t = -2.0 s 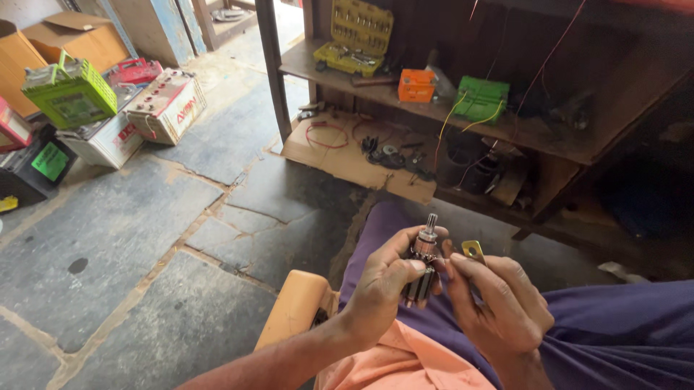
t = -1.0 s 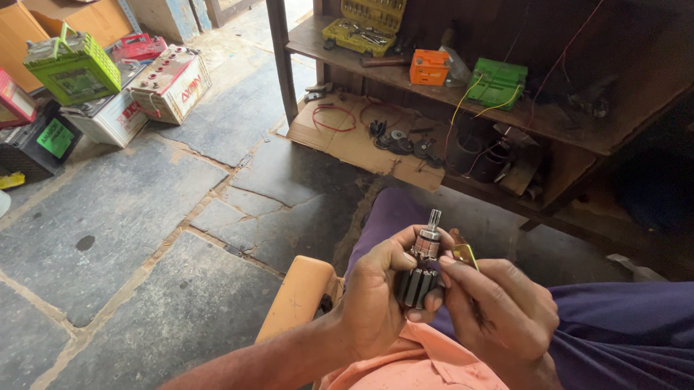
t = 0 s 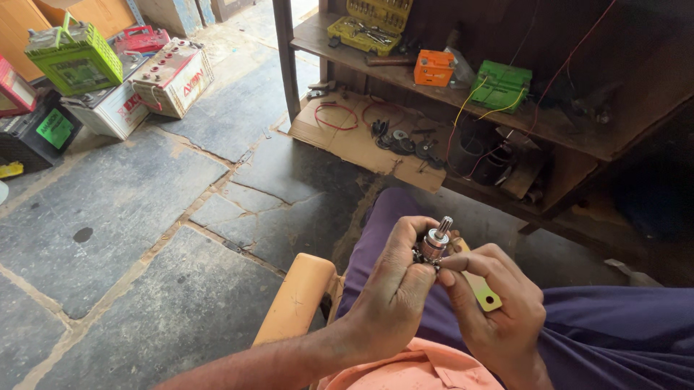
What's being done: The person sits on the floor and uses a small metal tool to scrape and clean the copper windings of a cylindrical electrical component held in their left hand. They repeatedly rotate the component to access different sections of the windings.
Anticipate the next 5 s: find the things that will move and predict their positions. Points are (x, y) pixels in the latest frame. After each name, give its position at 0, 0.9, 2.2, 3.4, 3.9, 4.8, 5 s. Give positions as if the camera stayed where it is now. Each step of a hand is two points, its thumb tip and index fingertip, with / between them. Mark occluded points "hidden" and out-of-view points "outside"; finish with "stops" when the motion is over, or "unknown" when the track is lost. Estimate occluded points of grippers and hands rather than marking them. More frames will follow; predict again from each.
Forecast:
motor armature with copper windings: (428, 258) (426, 266) (387, 235) (426, 264) (430, 262) (407, 260) (395, 264)
flat brass-coloured metal strip with two holes: (475, 280) (484, 278) (456, 270) (407, 297) stops
left hand: (425, 265)/(440, 234) (416, 263)/(441, 236) (371, 194)/(407, 214) (413, 254)/(448, 254) (414, 246)/(449, 244) (384, 229)/(420, 241) (367, 223)/(396, 254)
right hand: (439, 270)/(447, 259) (451, 260)/(460, 250) (465, 287)/(488, 264) (456, 276)/(458, 263) (455, 276)/(457, 268) (426, 290)/(446, 279) (425, 292)/(436, 284)

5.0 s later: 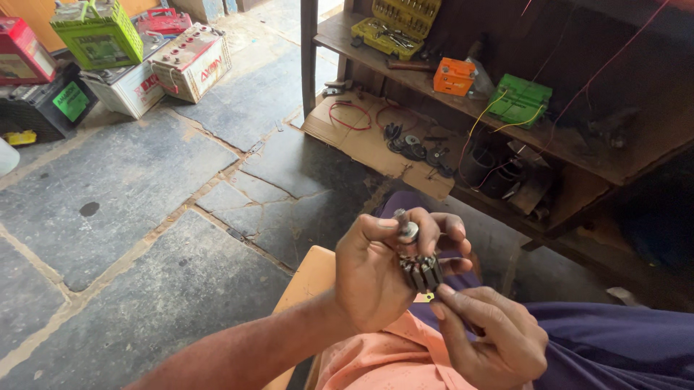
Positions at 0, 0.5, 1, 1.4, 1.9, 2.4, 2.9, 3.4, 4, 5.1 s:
motor armature with copper windings: (418, 261) (416, 269) (423, 243) (422, 244) (428, 247) (428, 251) (425, 252) (428, 268) (434, 276) (442, 285)
left hand: (392, 218)/(419, 251) (385, 223)/(409, 271) (398, 198)/(429, 216) (405, 200)/(425, 219) (412, 203)/(431, 228) (412, 207)/(434, 233) (412, 204)/(432, 230) (427, 214)/(438, 249) (431, 220)/(443, 263) (438, 232)/(450, 260)
right hand: (440, 294)/(453, 286) (440, 290)/(452, 293) (441, 285)/(445, 274) (438, 287)/(443, 272) (453, 288)/(449, 274) (456, 295)/(453, 280) (445, 296)/(445, 285) (448, 286)/(454, 279) (454, 276)/(464, 267) (456, 275)/(469, 266)

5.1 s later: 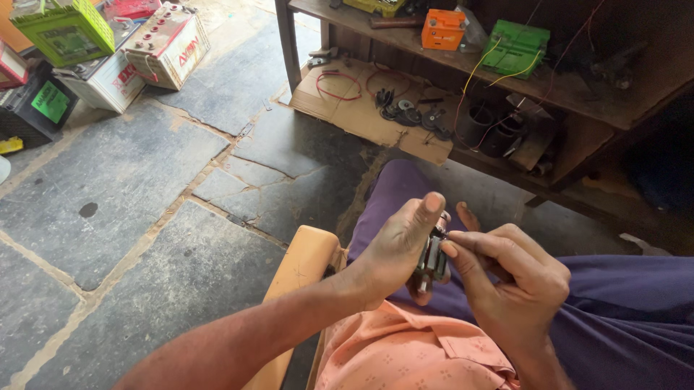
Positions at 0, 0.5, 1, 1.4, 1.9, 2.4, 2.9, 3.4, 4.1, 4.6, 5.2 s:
motor armature with copper windings: (434, 252) (447, 248) (456, 236) (462, 241) (463, 240) (462, 240) (466, 243) (466, 241) (459, 235) (448, 231) (437, 226)
left hand: (423, 199)/(442, 226) (455, 238)/(462, 204) (468, 265)/(471, 196) (472, 281)/(477, 197) (465, 273)/(478, 201) (462, 265)/(473, 196) (457, 265)/(482, 195) (457, 262)/(477, 196) (448, 253)/(473, 191) (424, 231)/(462, 172) (420, 229)/(453, 172)
right hand: (447, 241)/(459, 231) (460, 243)/(475, 231) (477, 239)/(493, 228) (490, 235)/(505, 229) (491, 236)/(506, 230) (494, 242)/(509, 235) (492, 246)/(509, 241) (497, 234)/(503, 231) (489, 241)/(491, 230) (475, 242)/(481, 224) (465, 246)/(465, 235)

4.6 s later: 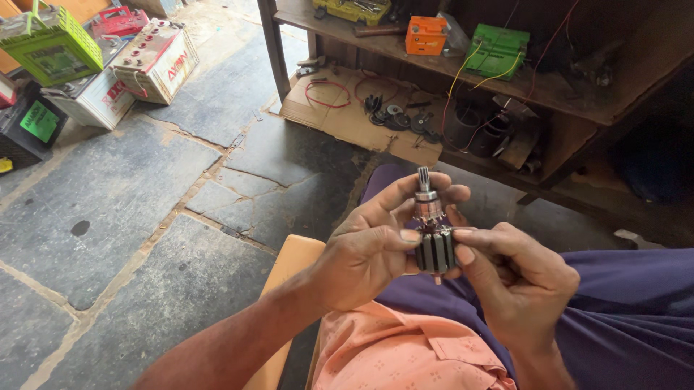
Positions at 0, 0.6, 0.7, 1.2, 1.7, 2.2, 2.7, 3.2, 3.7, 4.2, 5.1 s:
motor armature with copper windings: (433, 235) (423, 230) (420, 230) (414, 233) (409, 232) (400, 229) (407, 220) (394, 203) (392, 212) (397, 217) (406, 239)
left hand: (408, 237)/(444, 177) (406, 234)/(436, 177) (403, 234)/(433, 179) (392, 230)/(442, 184) (396, 238)/(429, 173) (387, 228)/(422, 178) (388, 185)/(415, 178) (371, 176)/(393, 171) (374, 183)/(398, 192) (382, 188)/(403, 194) (420, 204)/(408, 214)
right hand: (460, 244)/(465, 227) (451, 249)/(450, 238) (450, 251)/(449, 239) (443, 254)/(443, 242) (427, 261)/(435, 251) (410, 282)/(424, 250) (421, 257)/(432, 234) (427, 245)/(422, 232) (422, 260)/(417, 243) (423, 270)/(417, 249) (425, 257)/(432, 250)

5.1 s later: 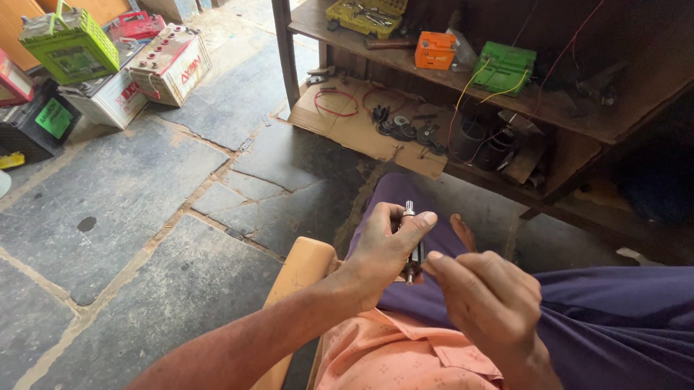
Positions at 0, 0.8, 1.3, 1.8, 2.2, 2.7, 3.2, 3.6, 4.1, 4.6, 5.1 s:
motor armature with copper windings: (412, 246) (415, 260) (424, 260) (433, 256) (435, 255) (424, 255) (414, 259) (408, 255) (402, 246) (389, 233) (385, 225)
left hand: (427, 213)/(414, 222) (421, 209)/(419, 231) (427, 213)/(426, 236) (432, 227)/(439, 219) (436, 249)/(447, 211) (417, 249)/(442, 219) (416, 231)/(436, 228) (408, 201)/(437, 215) (395, 194)/(426, 205) (377, 180)/(401, 185) (369, 175)/(380, 180)
right hand: (431, 263)/(439, 256) (428, 253)/(441, 243) (440, 245)/(448, 239) (456, 243)/(471, 241) (454, 247)/(469, 242) (453, 253)/(464, 246) (443, 261)/(449, 247) (436, 263)/(442, 256) (424, 270)/(424, 255) (412, 275)/(409, 262) (409, 273)/(404, 262)

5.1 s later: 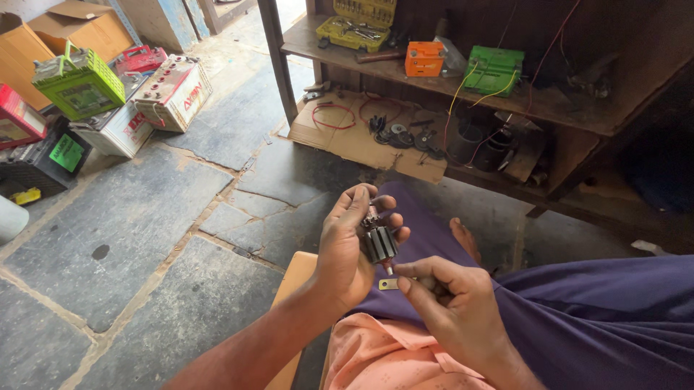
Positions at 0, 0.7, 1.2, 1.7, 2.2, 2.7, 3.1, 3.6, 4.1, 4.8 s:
motor armature with copper windings: (377, 237) (395, 233) (403, 250) (409, 260) (413, 254) (421, 251) (416, 255) (399, 256) stops
left hand: (357, 189)/(369, 192) (405, 230)/(393, 186) (410, 220)/(414, 235) (414, 225)/(419, 241) (421, 232)/(424, 202) (434, 260)/(446, 219) (411, 255)/(447, 224) (393, 252)/(421, 244) (385, 246)/(414, 251) (386, 222)/(415, 251)
right hand: (404, 283)/(399, 272) (417, 277)/(414, 269) (420, 263)/(423, 251) (436, 251)/(442, 241) (434, 250)/(438, 236) (444, 247)/(451, 242) (433, 253)/(442, 243) (426, 265)/(434, 258) (423, 271)/(423, 259) (424, 285)/(416, 273)

